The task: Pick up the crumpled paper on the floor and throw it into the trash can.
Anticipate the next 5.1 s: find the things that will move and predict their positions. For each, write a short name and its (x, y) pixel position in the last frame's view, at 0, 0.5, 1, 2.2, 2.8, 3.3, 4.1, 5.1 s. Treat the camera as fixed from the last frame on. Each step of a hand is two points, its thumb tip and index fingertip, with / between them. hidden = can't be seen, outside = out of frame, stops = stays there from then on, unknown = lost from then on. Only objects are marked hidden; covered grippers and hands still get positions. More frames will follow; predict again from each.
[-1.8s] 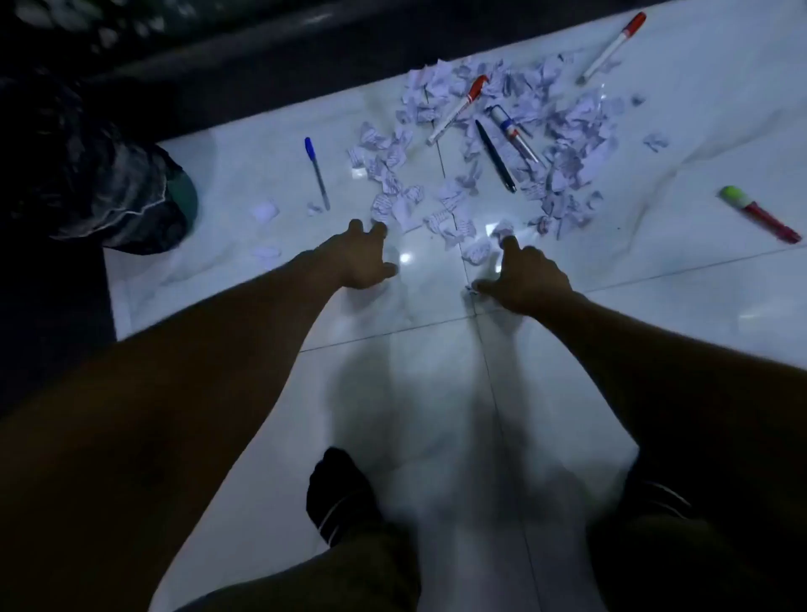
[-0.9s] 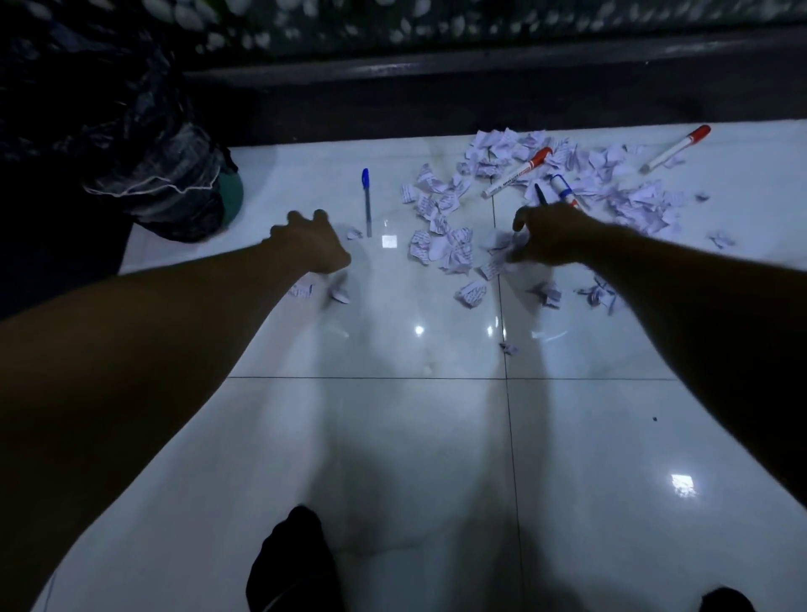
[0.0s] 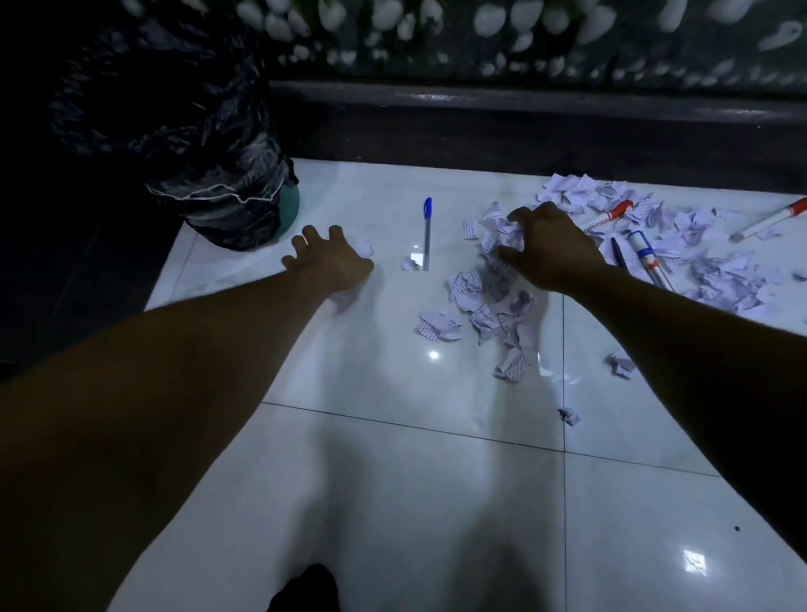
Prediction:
bunch of crumpled paper scraps: (489, 275) (484, 299) (477, 323) (518, 306) (305, 52) (128, 2) hidden hidden
left hand: (369, 258)/(332, 233) (439, 311)/(402, 279) (438, 317)/(403, 275) (514, 322)/(514, 319) (279, 85)/(276, 87) (120, 42)/(123, 29) (275, 77)/(252, 31) (425, 269)/(401, 240)
right hand: (494, 248)/(513, 214) (480, 296)/(492, 268) (527, 321)/(546, 292) (522, 324)/(522, 313) (313, 74)/(311, 67) (131, 24)/(142, 14) (317, 103)/(311, 49) (496, 249)/(505, 209)

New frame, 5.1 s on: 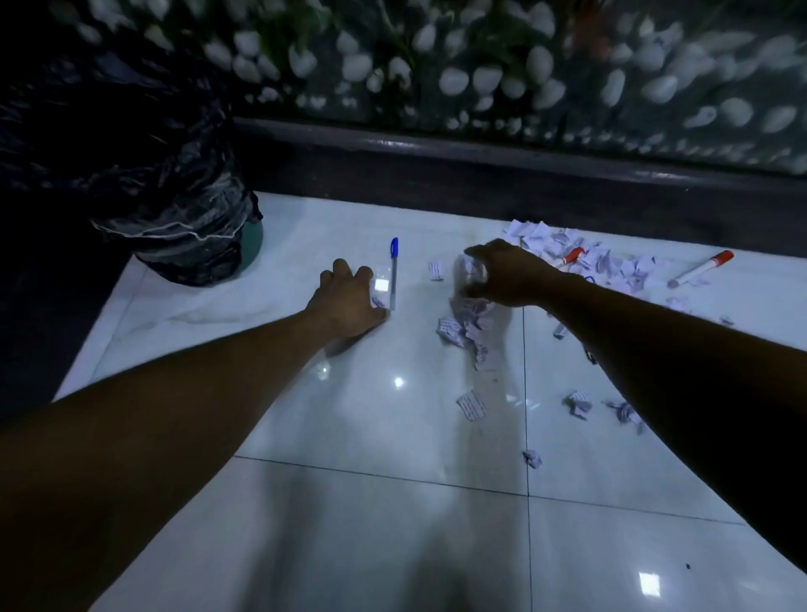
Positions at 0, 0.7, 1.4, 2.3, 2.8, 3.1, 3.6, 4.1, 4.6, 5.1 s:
bunch of crumpled paper scraps: (467, 326) (473, 345) (493, 368) (544, 387) (539, 402) (530, 421) (513, 369) (372, 143) (121, 86) hidden
left hand: (391, 311)/(367, 281) (471, 386)/(445, 362) (499, 405)/(482, 348) (540, 448)/(528, 344) (526, 456)/(530, 342) (515, 461)/(533, 385) (499, 383)/(499, 371) (361, 174)/(366, 169) (122, 119)/(121, 117) (143, 137)/(108, 106)
right hand: (460, 293)/(468, 254) (480, 358)/(464, 320) (519, 377)/(496, 337) (557, 423)/(562, 380) (550, 467)/(552, 351) (534, 454)/(539, 384) (510, 382)/(518, 369) (365, 169)/(380, 172) (138, 122)/(151, 105) (152, 113)/(136, 66)

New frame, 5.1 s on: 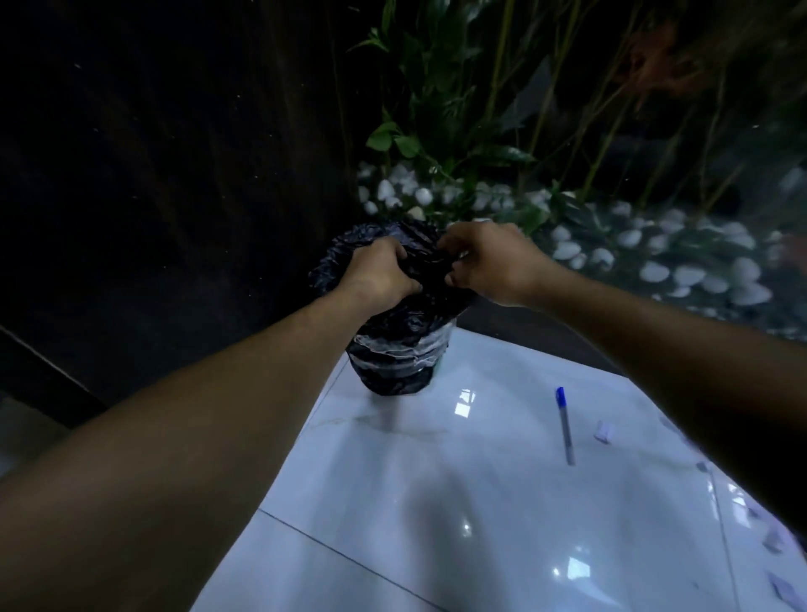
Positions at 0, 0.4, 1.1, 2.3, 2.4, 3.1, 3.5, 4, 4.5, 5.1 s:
bunch of crumpled paper scraps: outside outside outside outside outside outside outside outside (762, 454) (471, 234)
left hand: (422, 286)/(402, 263) (627, 342)/(607, 298) (793, 602)/(762, 516) outside/(795, 566) outside outside outside outside (796, 489)/(795, 468) (459, 263)/(455, 245)
right hand: (449, 276)/(443, 245) (652, 412)/(635, 357) outside outside outside outside outside outside outside (474, 257)/(474, 233)

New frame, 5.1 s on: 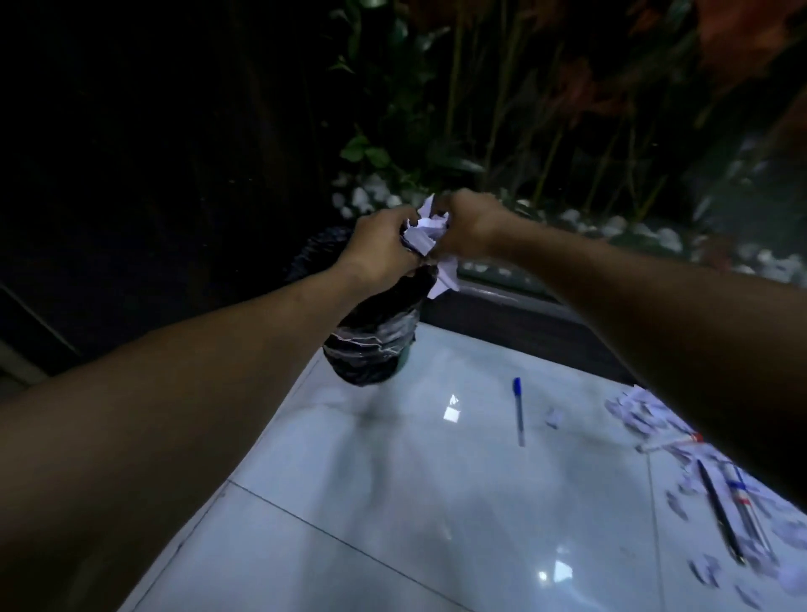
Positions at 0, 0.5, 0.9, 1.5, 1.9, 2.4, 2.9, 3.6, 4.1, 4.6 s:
bunch of crumpled paper scraps: (426, 235) (349, 279) hidden hidden hidden hidden hidden hidden hidden hidden
bunch of crumpled paper scraps: (646, 414) (646, 414) (646, 414) (646, 414) (646, 414) (646, 414) (642, 410) (611, 409) (611, 411) (617, 416)
white marker with red cap: (670, 443) (670, 443) (670, 443) (670, 443) (670, 443) (670, 443) (670, 443) (619, 458) stops
left hand: (409, 258)/(407, 243) (347, 284)/(334, 249) (367, 271)/(347, 245) (516, 328)/(498, 287) (632, 435)/(620, 382) (607, 456)/(583, 400) (653, 437)/(624, 390) (623, 442)/(591, 390) (620, 441)/(599, 388) (627, 436)/(613, 401)
right hand: (421, 253)/(424, 233) (351, 273)/(365, 230) (371, 293)/(379, 231) (594, 403)/(580, 335) (768, 529)/(737, 454) (722, 457)/(727, 423) (679, 409)/(698, 411) (648, 429)/(648, 393) (644, 432)/(633, 393) (627, 442)/(625, 398)

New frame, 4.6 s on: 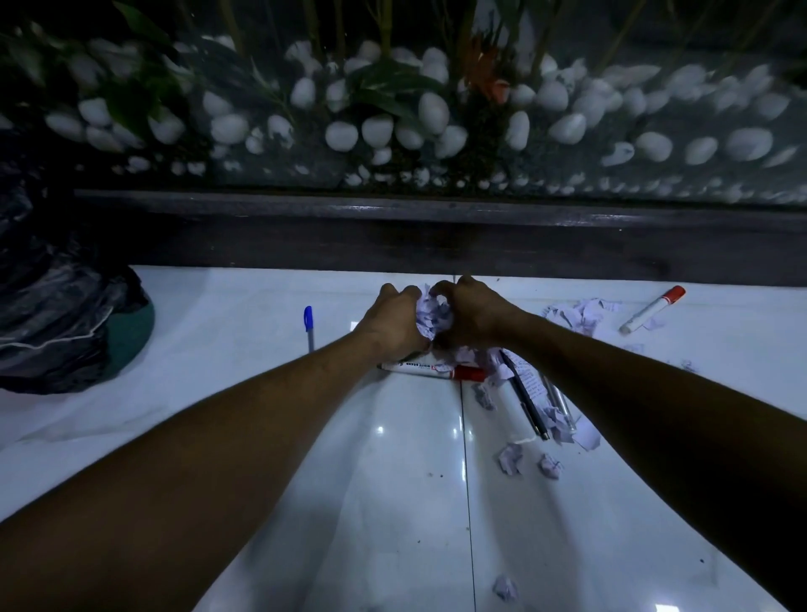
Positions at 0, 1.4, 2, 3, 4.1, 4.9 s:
bunch of crumpled paper scraps: (432, 314) outside hidden hidden hidden hidden
white marker with red cap: (434, 370) (434, 370) (434, 370) (434, 370) (399, 360) (330, 381)
black pen: (525, 396) (525, 396) (525, 396) (525, 396) (515, 432) (354, 424)
left hand: (433, 340)/(420, 301) outside outside (377, 348)/(377, 299) (386, 381)/(375, 378) (324, 382)/(306, 370)
right hand: (435, 346)/(434, 292) outside outside (469, 345)/(458, 299) (513, 435)/(531, 410) (383, 384)/(400, 384)

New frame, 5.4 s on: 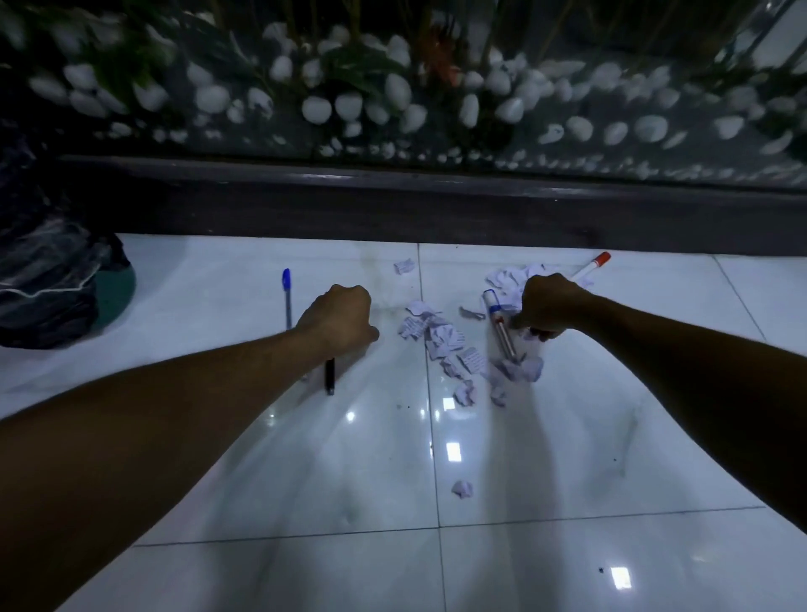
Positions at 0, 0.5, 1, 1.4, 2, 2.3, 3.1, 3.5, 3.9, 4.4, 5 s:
bunch of crumpled paper scraps: (446, 346) (446, 346) (446, 346) (446, 346) (446, 346) (446, 346) (446, 346) (506, 372) (491, 362) (503, 359) (516, 352)
blue and white pen with orange band: (501, 324) (461, 292) (379, 321) stops
left hand: (373, 332)/(361, 327) (393, 345)/(380, 328) (345, 330)/(336, 315) (363, 343)/(355, 327) (425, 361)/(413, 334) (454, 387)/(443, 347) (460, 327)/(425, 295) (506, 340)/(492, 317) (456, 370)/(439, 310) (490, 398)/(471, 337) (503, 372)/(485, 337)
right hand: (507, 324)/(530, 322) (455, 307)/(471, 313) (378, 328)/(398, 335) (411, 462)/(423, 454) (496, 385)/(496, 367) (563, 344)/(572, 334) (635, 366)/(648, 349) (515, 362)/(515, 349) (525, 371)/(542, 324) (484, 403)/(499, 333) (492, 390)/(504, 331)

